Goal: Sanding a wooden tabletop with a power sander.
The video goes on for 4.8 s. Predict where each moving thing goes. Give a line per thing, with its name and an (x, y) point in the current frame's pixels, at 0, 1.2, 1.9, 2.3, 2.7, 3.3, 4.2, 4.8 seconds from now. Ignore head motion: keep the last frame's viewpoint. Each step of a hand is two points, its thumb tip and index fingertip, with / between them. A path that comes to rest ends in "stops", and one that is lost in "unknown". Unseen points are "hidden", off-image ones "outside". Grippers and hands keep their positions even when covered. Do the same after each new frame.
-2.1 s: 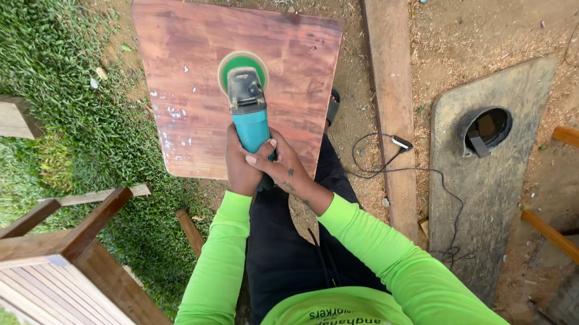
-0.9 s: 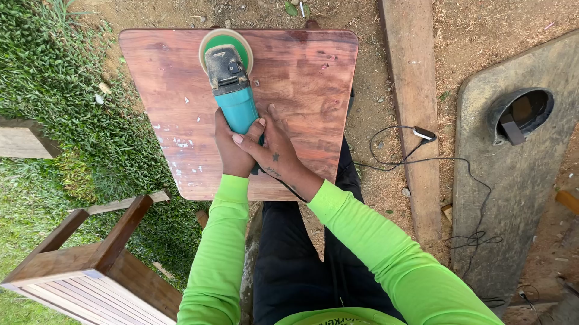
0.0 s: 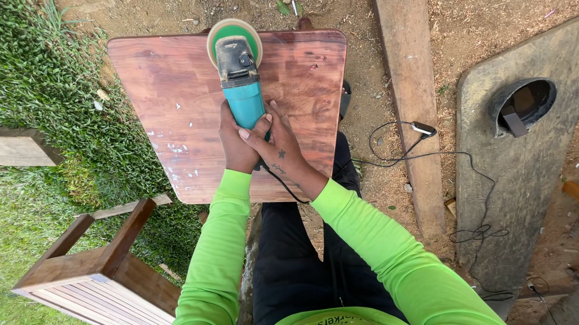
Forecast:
teal power sander with green disc: (241, 84) (270, 84) (260, 88) (309, 92) (284, 99) (319, 103) (294, 90) (259, 96)
left hand: (268, 113)/(243, 98) (294, 117)/(270, 98) (286, 120)/(262, 105) (322, 128)/(298, 102) (306, 134)/(283, 111) (327, 140)/(306, 111) (311, 129)/(288, 104) (284, 128)/(261, 108)
right hand: (243, 134)/(263, 102) (268, 134)/(284, 104) (261, 139)/(280, 106) (299, 139)/(305, 114) (278, 148)/(294, 116) (305, 148)/(314, 121) (286, 139)/(298, 110) (260, 143)/(282, 111)

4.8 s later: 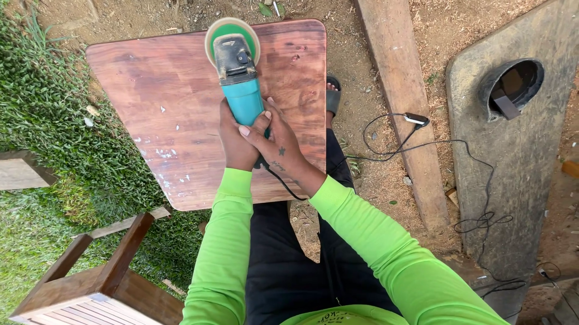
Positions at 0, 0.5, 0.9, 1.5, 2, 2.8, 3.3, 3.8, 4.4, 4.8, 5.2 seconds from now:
teal power sander with green disc: (239, 82) (296, 89) (280, 91) (300, 97) (310, 108) (273, 114) (306, 106) (214, 115) (247, 94) (300, 88) (211, 97)
left hand: (267, 112)/(243, 94) (311, 125)/(287, 100) (300, 125)/(277, 104) (316, 132)/(293, 108) (326, 144)/(306, 119) (296, 143)/(274, 127) (318, 140)/(294, 119) (245, 138)/(224, 129) (267, 124)/(244, 109) (310, 124)/(288, 101) (240, 123)/(217, 112)
right hand: (245, 129)/(266, 98) (287, 135)/(295, 109) (277, 137)/(291, 110) (293, 141)/(305, 115) (299, 152)/(317, 126) (274, 158)/(288, 126) (300, 148)/(304, 129) (223, 157)/(234, 125) (250, 136)/(261, 111) (294, 130)/(298, 121) (222, 140)/(232, 114)

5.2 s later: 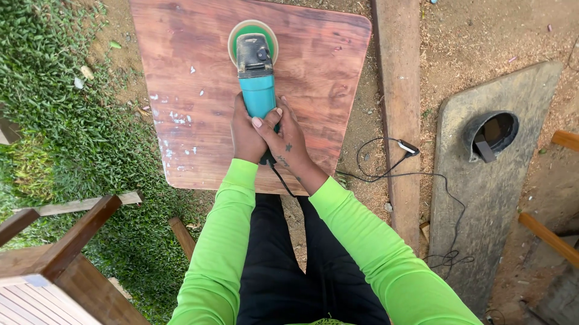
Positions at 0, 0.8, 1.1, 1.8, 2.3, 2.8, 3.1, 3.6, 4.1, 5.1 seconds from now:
teal power sander with green disc: (256, 77) (195, 82) (200, 83) (186, 76) (181, 71) (265, 53) (254, 56) (189, 55) (230, 52) (300, 77)
left hand: (279, 109)/(257, 94) (220, 110)/(198, 99) (224, 113)/(203, 100) (212, 104)/(192, 93) (213, 98)/(193, 87) (280, 88)/(258, 71) (273, 92)/(252, 74) (219, 85)/(198, 74) (251, 88)/(229, 71) (309, 115)/(287, 90)
right hand: (256, 121)/(267, 99) (201, 123)/(215, 102) (203, 124)/(218, 102) (191, 119)/(213, 94) (185, 114)/(201, 88) (261, 97)/(276, 79) (251, 99)/(269, 78) (196, 100)/(212, 79) (229, 95)/(243, 77) (291, 120)/(300, 103)

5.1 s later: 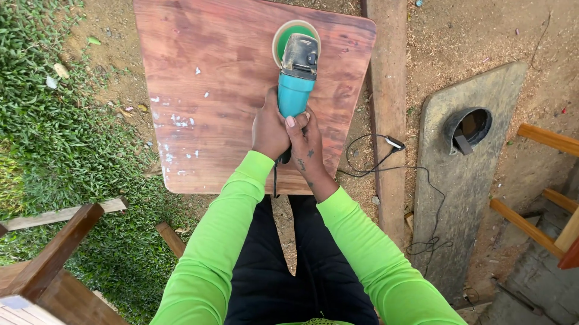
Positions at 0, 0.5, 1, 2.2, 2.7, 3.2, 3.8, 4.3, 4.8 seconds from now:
teal power sander with green disc: (297, 77) (325, 99) (274, 106) (196, 129) (284, 128) (323, 134) (288, 126) (309, 130) (234, 136)
left hand: (307, 114)/(283, 89) (332, 134)/(310, 108) (294, 136)/(271, 120) (226, 150)/(203, 139) (296, 159)/(275, 142) (329, 166)/(309, 144) (303, 154)/(281, 136) (323, 160)/(302, 141) (259, 158)/(236, 145)
right hand: (289, 120)/(295, 102) (316, 138)/(321, 120) (275, 146)/(284, 121) (208, 168)/(224, 135) (281, 166)/(290, 142) (315, 169)/(315, 164) (286, 164)/(293, 140) (307, 165)/(316, 142) (242, 175)/(251, 144)

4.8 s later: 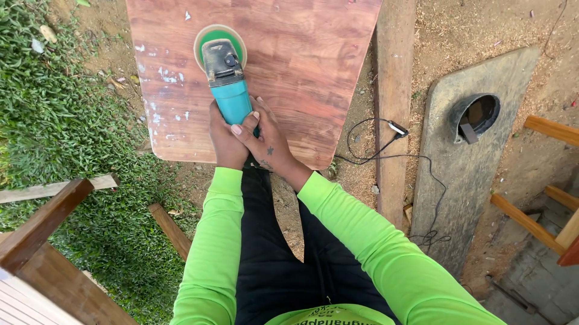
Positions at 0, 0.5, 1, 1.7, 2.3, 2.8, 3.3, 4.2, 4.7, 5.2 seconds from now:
teal power sander with green disc: (228, 83) (278, 82) (157, 96) (224, 88) (165, 73) (167, 69) (178, 67) (170, 85) (176, 85) (158, 87)
left hand: (255, 112)/(230, 96) (289, 116)/(265, 96) (194, 119)/(168, 109) (243, 119)/(222, 104) (197, 102)/(173, 92) (199, 99)/(172, 87) (205, 99)/(182, 87) (200, 112)/(173, 98) (202, 111)/(175, 96) (192, 112)/(166, 100)
right hand: (234, 128)/(247, 97) (276, 124)/(283, 104) (176, 138)/(192, 102) (230, 128)/(236, 113) (176, 118)/(191, 92) (177, 114)/(194, 85) (186, 112)/(205, 84) (182, 130)/(196, 98) (188, 128)/(202, 99) (173, 129)/(185, 97)

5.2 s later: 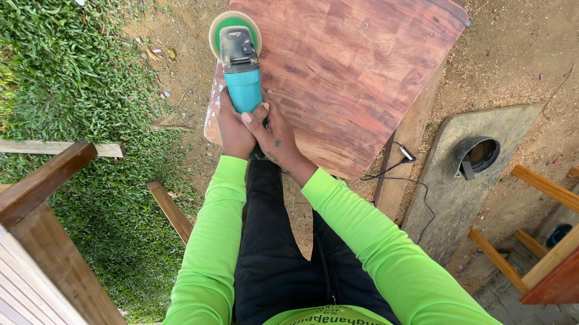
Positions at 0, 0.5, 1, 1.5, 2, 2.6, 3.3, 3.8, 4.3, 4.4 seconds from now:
teal power sander with green disc: (242, 71) (325, 94) (227, 93) (231, 100) (232, 98) (232, 97) (233, 97) (244, 85) (240, 79) (241, 78)
left hand: (267, 104)/(242, 86) (331, 127)/(309, 102) (253, 121)/(226, 103) (256, 129)/(228, 109) (257, 127)/(227, 107) (257, 126)/(229, 107) (257, 127)/(229, 108) (265, 117)/(238, 96) (263, 112)/(236, 91) (264, 111)/(239, 91)
right hand: (245, 116)/(259, 87) (315, 133)/(321, 113) (234, 135)/(250, 104) (237, 140)/(250, 111) (238, 140)/(251, 112) (236, 140)/(249, 111) (237, 138)/(246, 111) (247, 127)/(258, 101) (246, 122)/(257, 100) (244, 121)/(257, 95)

